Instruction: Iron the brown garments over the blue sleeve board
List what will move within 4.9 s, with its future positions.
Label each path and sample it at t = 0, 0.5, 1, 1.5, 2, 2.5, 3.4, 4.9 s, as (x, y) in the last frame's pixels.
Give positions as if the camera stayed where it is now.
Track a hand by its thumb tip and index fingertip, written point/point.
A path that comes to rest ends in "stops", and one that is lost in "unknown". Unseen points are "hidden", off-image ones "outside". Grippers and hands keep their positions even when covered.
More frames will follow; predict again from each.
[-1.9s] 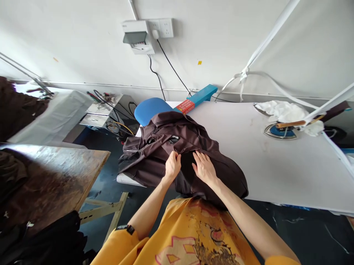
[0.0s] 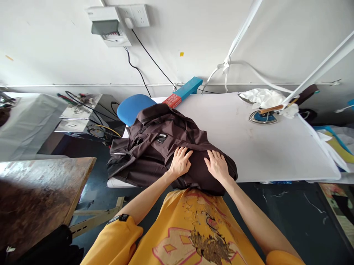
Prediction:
left hand: (188, 160)/(193, 152) (187, 166)/(187, 166) (196, 167)/(199, 163) (204, 148)/(203, 148) (204, 156)/(206, 155) (202, 166)/(206, 157) (195, 164)/(194, 154) (185, 162)/(185, 152)
right hand: (206, 159)/(207, 151) (231, 169)/(233, 175) (223, 176)/(218, 172) (203, 170)/(200, 162) (204, 164)/(206, 155) (204, 162)/(205, 155) (207, 161)/(209, 155) (211, 166)/(216, 153)

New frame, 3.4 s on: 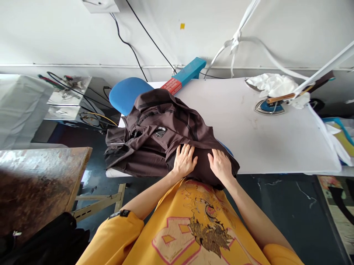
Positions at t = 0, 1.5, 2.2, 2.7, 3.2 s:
left hand: (196, 157)/(195, 146) (185, 155)/(186, 145) (186, 143)/(190, 141) (186, 153)/(195, 148) (190, 158)/(197, 151)
right hand: (209, 154)/(211, 148) (213, 160)/(219, 147) (210, 157)/(216, 145) (216, 164)/(219, 153) (208, 154)/(203, 146)

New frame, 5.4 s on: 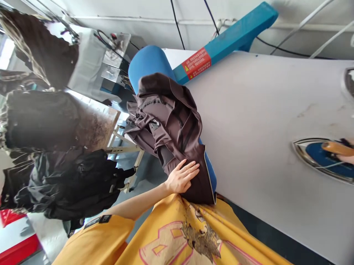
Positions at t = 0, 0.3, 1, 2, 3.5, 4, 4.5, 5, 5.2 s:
dark brown jacket: (173, 132) (168, 131) (151, 129) (157, 127) (143, 126) (150, 127) (150, 127) (143, 127) (155, 126)
blue steam iron with wooden handle: hidden (295, 177) (172, 176) (192, 181) (111, 144) (170, 177) (180, 181) (151, 170) (179, 186)
left hand: (188, 180)/(199, 171) (188, 181)/(199, 173) (163, 145)/(171, 142) (164, 159)/(175, 156) (146, 110)/(148, 110) (146, 121)/(149, 121) (151, 131)/(154, 131) (154, 122)/(159, 123) (189, 129)/(196, 120)

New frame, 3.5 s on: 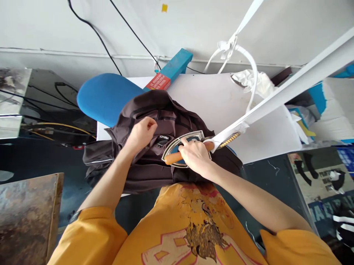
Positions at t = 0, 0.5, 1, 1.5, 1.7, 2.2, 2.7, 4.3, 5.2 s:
dark brown jacket: (158, 144) (167, 141) (169, 140) (164, 143) (164, 142) (169, 138) (168, 139) (196, 136) (174, 158)
blue steam iron with wooden handle: (185, 150) (229, 152) (235, 150) (219, 154) (237, 154) (231, 142) (224, 140) hidden (267, 106)
left hand: (156, 126)/(156, 126) (162, 136)/(162, 136) (173, 142)/(173, 143) (175, 130)/(178, 130) (199, 124)/(199, 116) (200, 104)/(196, 106) (202, 106)/(199, 106) (200, 144)/(203, 141) (175, 171)/(178, 170)
right hand: (185, 149)/(186, 153) (236, 149)/(228, 144) (238, 145)/(233, 142) (224, 152)/(215, 147) (244, 151)/(231, 138) (230, 143)/(228, 133) (213, 142)/(205, 136) unknown

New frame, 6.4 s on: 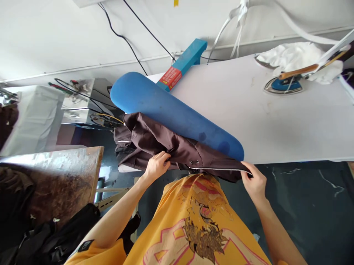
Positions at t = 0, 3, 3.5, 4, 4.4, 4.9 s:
dark brown jacket: (163, 147) (251, 110) (242, 126) (246, 129) (249, 130) (253, 128)
left hand: (167, 161)/(171, 158) (189, 143)/(190, 144) (185, 149)/(184, 159) (175, 144)/(176, 150) (175, 147)/(175, 154) (200, 139)/(202, 137)

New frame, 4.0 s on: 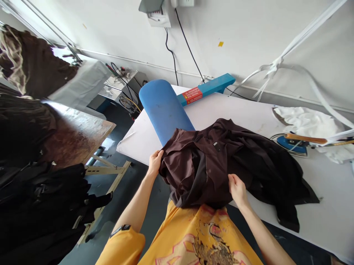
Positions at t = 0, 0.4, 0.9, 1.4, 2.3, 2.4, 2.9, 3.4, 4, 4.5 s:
dark brown jacket: (227, 166) (229, 168) (231, 168) (231, 170) (232, 168) (232, 168) (231, 168) (230, 169) (234, 168) (233, 168)
left hand: (164, 150)/(164, 155) (163, 152)/(161, 158) (184, 156)/(187, 155) (198, 158)/(199, 153) (199, 154)/(197, 159) (197, 156)/(197, 161) (198, 161)/(199, 162) (196, 157)/(198, 157) (201, 154)/(199, 157) (196, 158)/(197, 160)
right hand: (228, 174)/(227, 181) (220, 173)/(220, 173) (220, 175)/(219, 177) (201, 150)/(201, 153) stops

